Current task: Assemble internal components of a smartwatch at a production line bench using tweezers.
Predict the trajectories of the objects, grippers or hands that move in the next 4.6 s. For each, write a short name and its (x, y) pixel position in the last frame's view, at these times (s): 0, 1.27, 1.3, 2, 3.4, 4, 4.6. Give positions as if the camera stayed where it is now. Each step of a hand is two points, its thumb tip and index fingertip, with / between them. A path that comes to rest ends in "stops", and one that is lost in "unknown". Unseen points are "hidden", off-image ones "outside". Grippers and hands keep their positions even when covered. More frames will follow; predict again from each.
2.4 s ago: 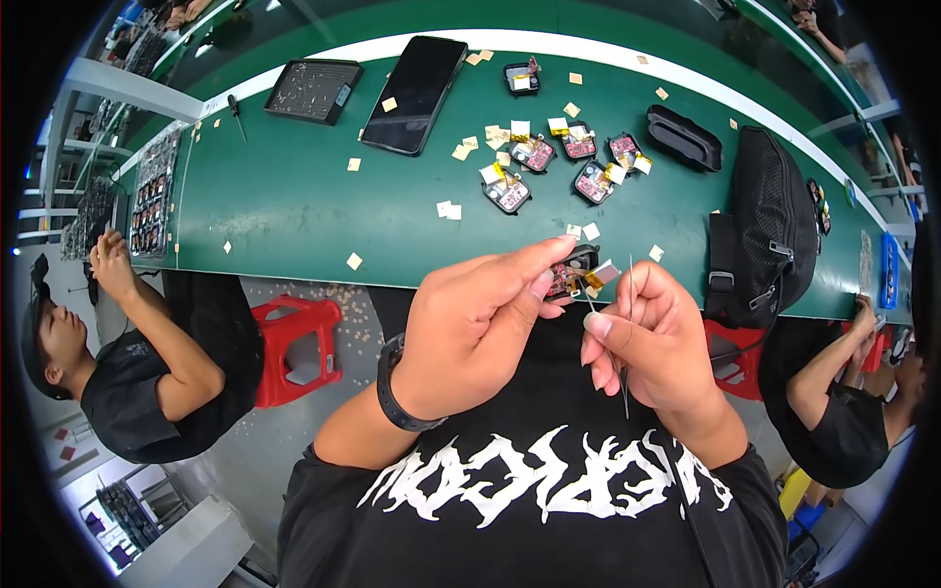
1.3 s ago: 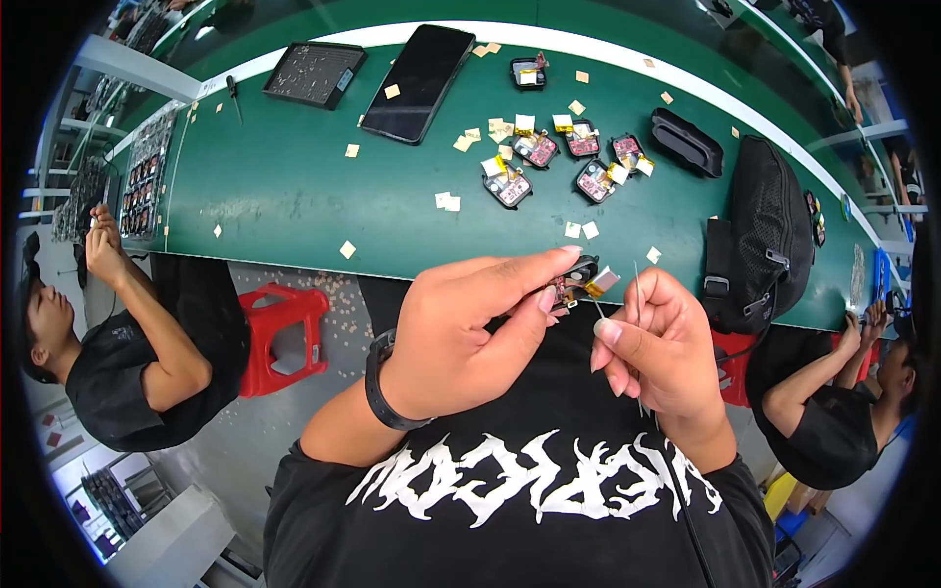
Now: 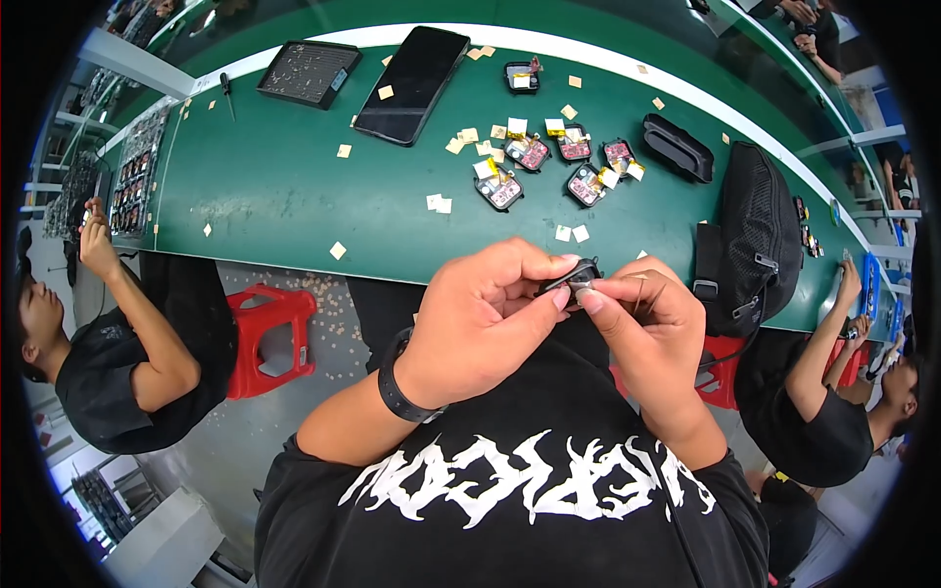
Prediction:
metal tweezers: (635, 301) (636, 353) (635, 352) (598, 367) (607, 358) (629, 216) (610, 207)
open black smartwatch case with battery: (570, 279) (588, 313) (589, 314) (605, 328) (568, 303) (500, 304) (287, 177)
left hand: (558, 293)/(570, 272) (550, 310)/(583, 274) (551, 311)/(584, 273) (557, 326)/(586, 290) (530, 334)/(549, 290) (477, 336)/(524, 284) (285, 194)/(284, 169)
right hand: (585, 299)/(594, 286) (651, 361)/(659, 337) (652, 361)/(659, 337) (625, 383)/(625, 353) (631, 373)/(638, 345) (597, 233)/(624, 196) (578, 216)/(605, 181)

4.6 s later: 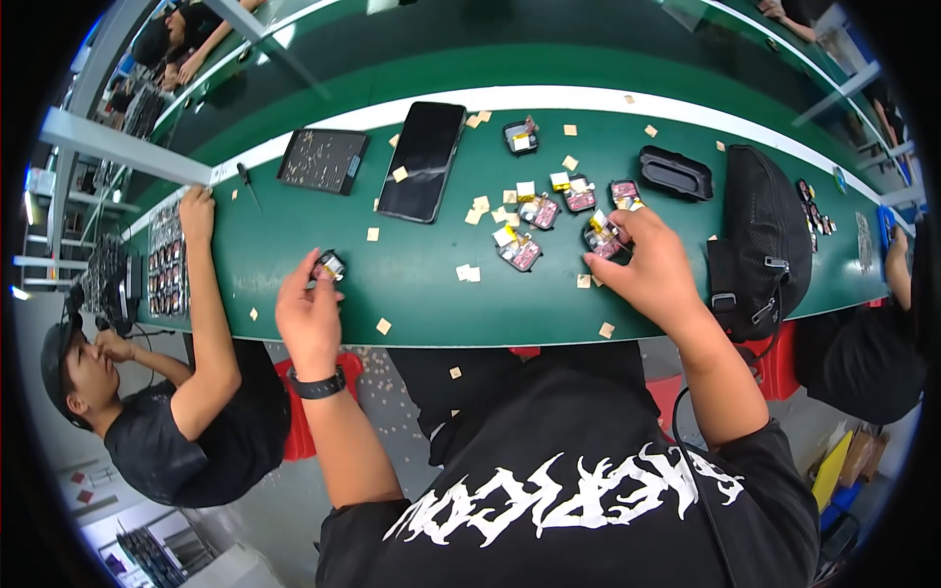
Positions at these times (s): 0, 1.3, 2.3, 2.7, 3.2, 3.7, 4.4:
metal tweezers: (623, 244) hidden hidden (699, 341) (679, 363) (679, 352) (678, 339)
open black smartwatch case with battery: (329, 268) (278, 261) hidden hidden hidden hidden hidden
open black smartwatch case with battery: (604, 240) (638, 323) (649, 343) (643, 342) (640, 346) (638, 340) (646, 350)
left hand: (325, 275)/(320, 252) (614, 334)/(627, 290) (627, 358)/(647, 316) (624, 350)/(639, 315) (624, 355)/(639, 318) (624, 348)/(640, 315) (626, 366)/(646, 330)
right hand: (595, 258)/(615, 220) (673, 356)/(670, 319) (663, 357)/(668, 347) (676, 356)/(678, 324) (651, 364)/(657, 339) (650, 355)/(654, 348) (642, 349)/(659, 329)

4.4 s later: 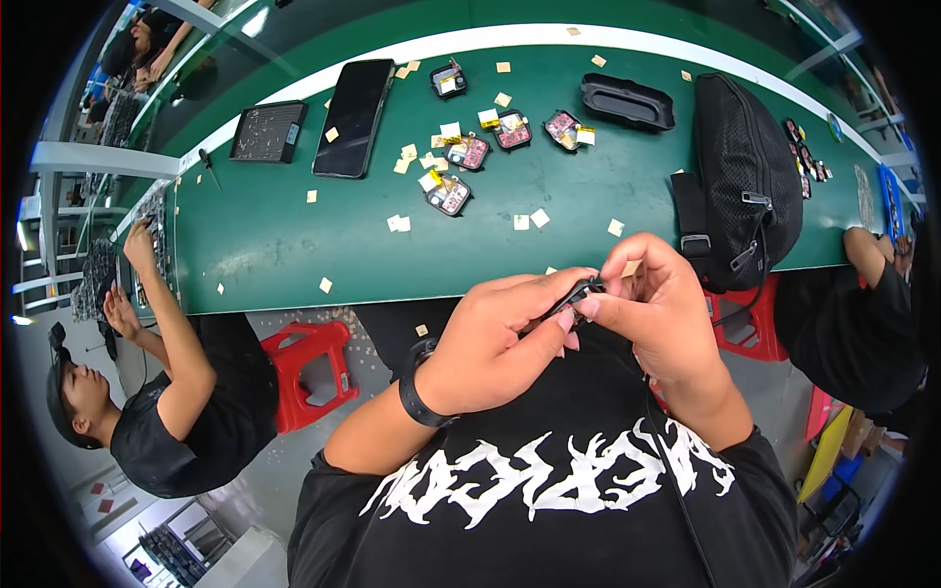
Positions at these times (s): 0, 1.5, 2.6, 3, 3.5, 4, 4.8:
metal tweezers: (629, 285) hidden (559, 261) (581, 340) (593, 325) (620, 292) hidden
open black smartwatch case with battery: (575, 297) (524, 313) (236, 251) (236, 251) (236, 251) hidden hidden
open black smartwatch case with battery: (563, 129) (563, 129) (499, 262) (490, 250) (522, 267) (520, 274) (539, 277)
left hand: (565, 317)/(589, 275) (524, 326)/(543, 264) (491, 277)/(497, 214) (483, 258)/(490, 220) (503, 267)/(526, 233) (509, 270)/(530, 243) (538, 294)/(546, 265)
right hand: (585, 297)/(606, 274) (635, 306)/(639, 285) (533, 280)/(519, 221) (560, 296)/(566, 284) (562, 291)/(581, 277) (599, 291)/(607, 252) (560, 290)/(565, 275)

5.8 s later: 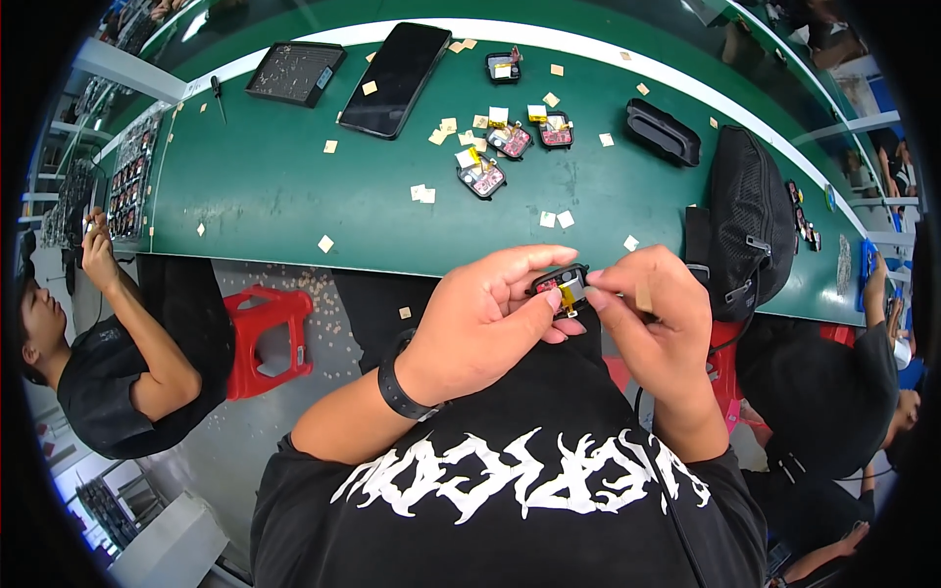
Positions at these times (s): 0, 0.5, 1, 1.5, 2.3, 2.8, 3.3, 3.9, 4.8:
metal tweezers: hidden hidden (615, 380) (605, 413) (558, 240) (531, 210) hidden hidden (601, 266)
open black smartwatch case with battery: (560, 290) (570, 320) (558, 327) (564, 328) (408, 236) (240, 170) (240, 170) hidden hidden
open black smartwatch case with battery: (482, 176) (482, 176) (482, 176) (482, 176) (482, 176) (495, 186) (467, 222) (533, 235) (568, 257)
left hand: (553, 295)/(569, 257) (557, 330)/(590, 292) (551, 331)/(580, 301) (532, 347)/(582, 294) (399, 248)/(411, 219) (282, 178)/(256, 158) (484, 236)/(480, 189) (519, 259)/(540, 179) (542, 272)/(577, 210)
right hand: (596, 292)/(596, 273) (606, 345)/(594, 320) (598, 348)/(584, 326) (585, 373)/(580, 350) (525, 259)/(538, 230) (493, 214)/(524, 183) (580, 237)/(549, 217) (584, 287)/(573, 267) (594, 289)/(596, 287)

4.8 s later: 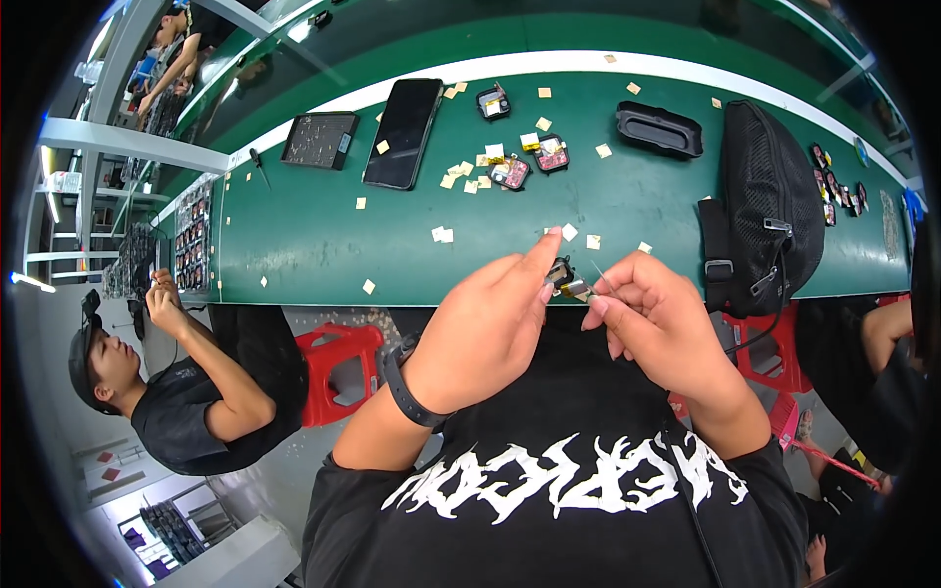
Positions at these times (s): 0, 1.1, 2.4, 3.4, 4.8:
metal tweezers: (603, 279) (641, 293) hidden hidden hidden
open black smartwatch case with battery: (560, 276) (564, 292) (568, 320) (561, 336) (280, 238)
open black smartwatch case with battery: (510, 173) (510, 173) (510, 173) (510, 173) (519, 198)
left hand: (543, 293)/(562, 231) (553, 307)/(573, 258) (555, 341)/(592, 269) (550, 353)/(585, 280) (423, 243)/(416, 214)
right hand: (598, 302)/(602, 300) (594, 308)/(597, 298) (591, 357)/(584, 312) (612, 371)/(623, 351) (520, 221)/(534, 194)

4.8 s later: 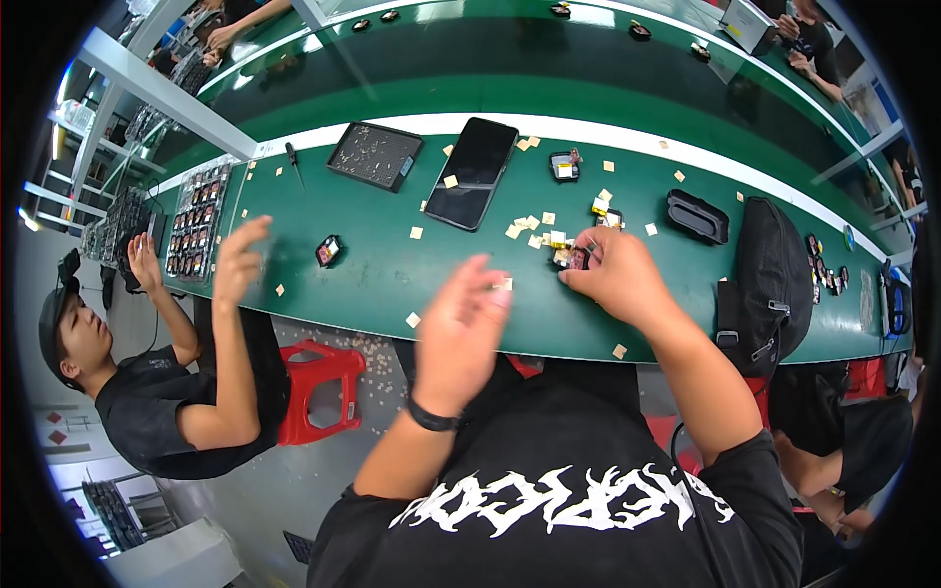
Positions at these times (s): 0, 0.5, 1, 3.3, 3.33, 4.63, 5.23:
metal tweezers: hidden hidden hidden hidden hidden (643, 412) (627, 237)
open black smartwatch case with battery: (573, 259) (557, 318) (606, 322) (618, 354) (618, 354) (619, 376) (407, 290)
left hand: (489, 288)/(476, 256) (571, 326)/(565, 283) (598, 336)/(602, 297) (602, 365)/(628, 333) (603, 364)/(629, 332) (583, 391)/(632, 339) (412, 294)/(411, 276)
right hand: (568, 279)/(580, 255) (592, 325)/(591, 286) (634, 359)/(627, 327) (629, 371)/(635, 363) (629, 371)/(635, 364) (637, 397)/(627, 372) (615, 251)/(631, 211)

